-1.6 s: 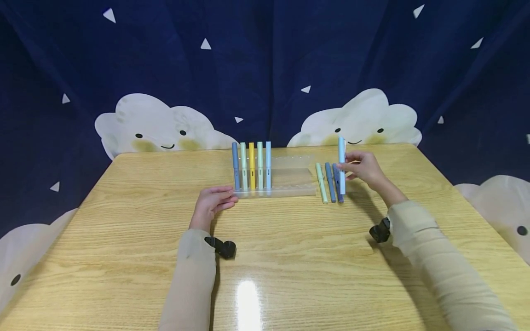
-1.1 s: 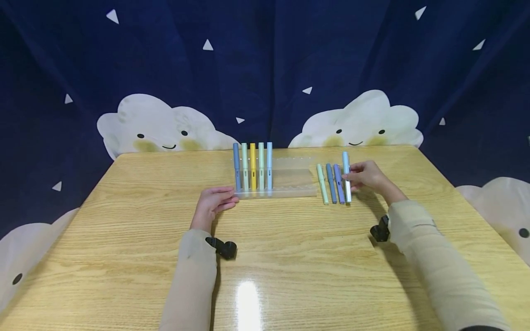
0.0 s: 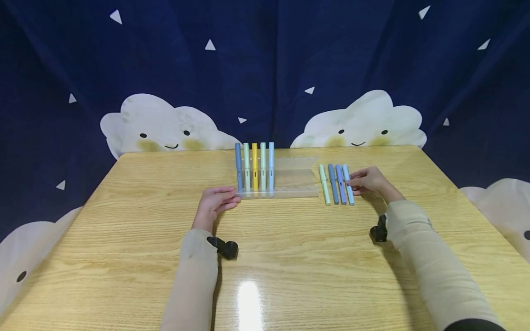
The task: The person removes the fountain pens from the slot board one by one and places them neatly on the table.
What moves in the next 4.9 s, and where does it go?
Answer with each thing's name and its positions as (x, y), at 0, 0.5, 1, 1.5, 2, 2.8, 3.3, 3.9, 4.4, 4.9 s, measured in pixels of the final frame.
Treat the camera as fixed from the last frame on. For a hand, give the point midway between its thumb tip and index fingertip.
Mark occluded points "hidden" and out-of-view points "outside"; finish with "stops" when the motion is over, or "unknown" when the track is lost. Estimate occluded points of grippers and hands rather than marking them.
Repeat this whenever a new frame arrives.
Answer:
light blue fountain pen: (272, 166) (272, 166) (272, 166) (272, 166) (272, 166) (272, 166) (272, 166) (271, 165) (274, 161) (284, 164)
right hand: (351, 180) (353, 169) (337, 162) (317, 164) (299, 165) (276, 169) (270, 171) (271, 170) (274, 164) (284, 164)

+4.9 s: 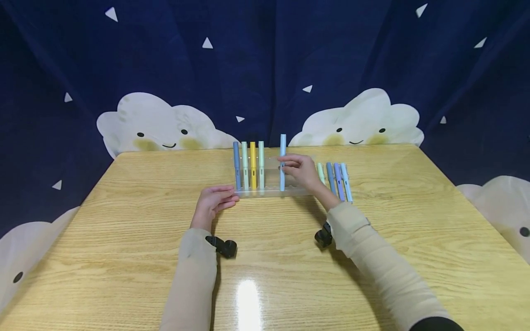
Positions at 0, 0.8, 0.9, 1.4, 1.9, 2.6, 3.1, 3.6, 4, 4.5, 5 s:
light blue fountain pen: (282, 163) (304, 164) (308, 164) (326, 162) (347, 164) (355, 174) (355, 180) stops
right hand: (282, 163) (304, 162) (308, 162) (327, 159) (347, 159) (356, 168) (355, 175) (355, 177) (356, 177) (355, 167) (339, 161)

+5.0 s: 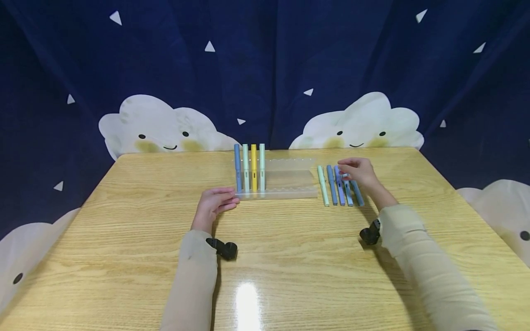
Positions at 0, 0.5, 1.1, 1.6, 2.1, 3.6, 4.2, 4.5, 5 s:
mint green fountain pen: (263, 168) (263, 168) (263, 168) (263, 168) (263, 168) (265, 165) (271, 164) (274, 168) (285, 169)
right hand: (340, 164) (320, 165) (297, 167) (278, 170) (268, 173) (265, 173) (268, 170) (272, 170) (285, 171)

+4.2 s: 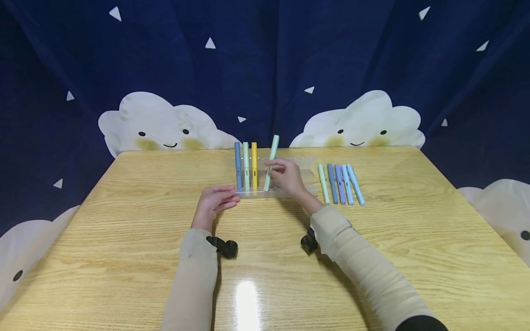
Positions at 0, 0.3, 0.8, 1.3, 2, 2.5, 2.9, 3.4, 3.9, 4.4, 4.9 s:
mint green fountain pen: (272, 163) (274, 166) (285, 168) (299, 169) (324, 167) (343, 166) (356, 170) (365, 174) (364, 181) stops
right hand: (268, 168) (273, 169) (285, 170) (299, 168) (324, 166) (342, 165) (356, 167) (367, 171) (366, 176) stops

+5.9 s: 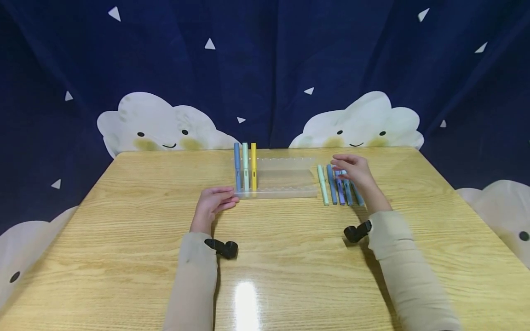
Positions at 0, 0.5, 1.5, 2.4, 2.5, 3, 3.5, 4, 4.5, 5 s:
yellow fountain pen: (254, 167) (254, 167) (254, 167) (254, 167) (254, 167) (255, 167) (260, 163) (271, 165) (289, 170) (308, 171)
right hand: (334, 158) (311, 156) (266, 172) (254, 170) (254, 170) (253, 171) (259, 166) (270, 165) (289, 168) (307, 169)

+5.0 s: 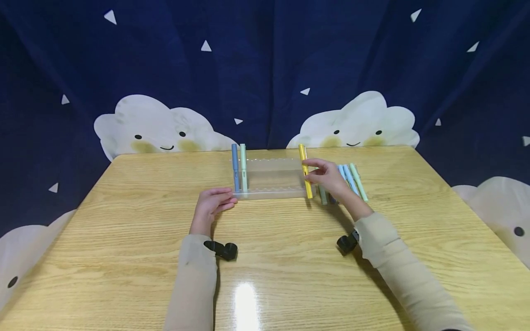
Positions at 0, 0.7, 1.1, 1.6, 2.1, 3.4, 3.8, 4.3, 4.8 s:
yellow fountain pen: (306, 171) (328, 174) (343, 175) (359, 175) (370, 177) (367, 183) stops
right hand: (304, 169) (328, 172) (342, 173) (361, 170) (371, 174) (367, 179) (370, 175) (365, 164) (349, 160)

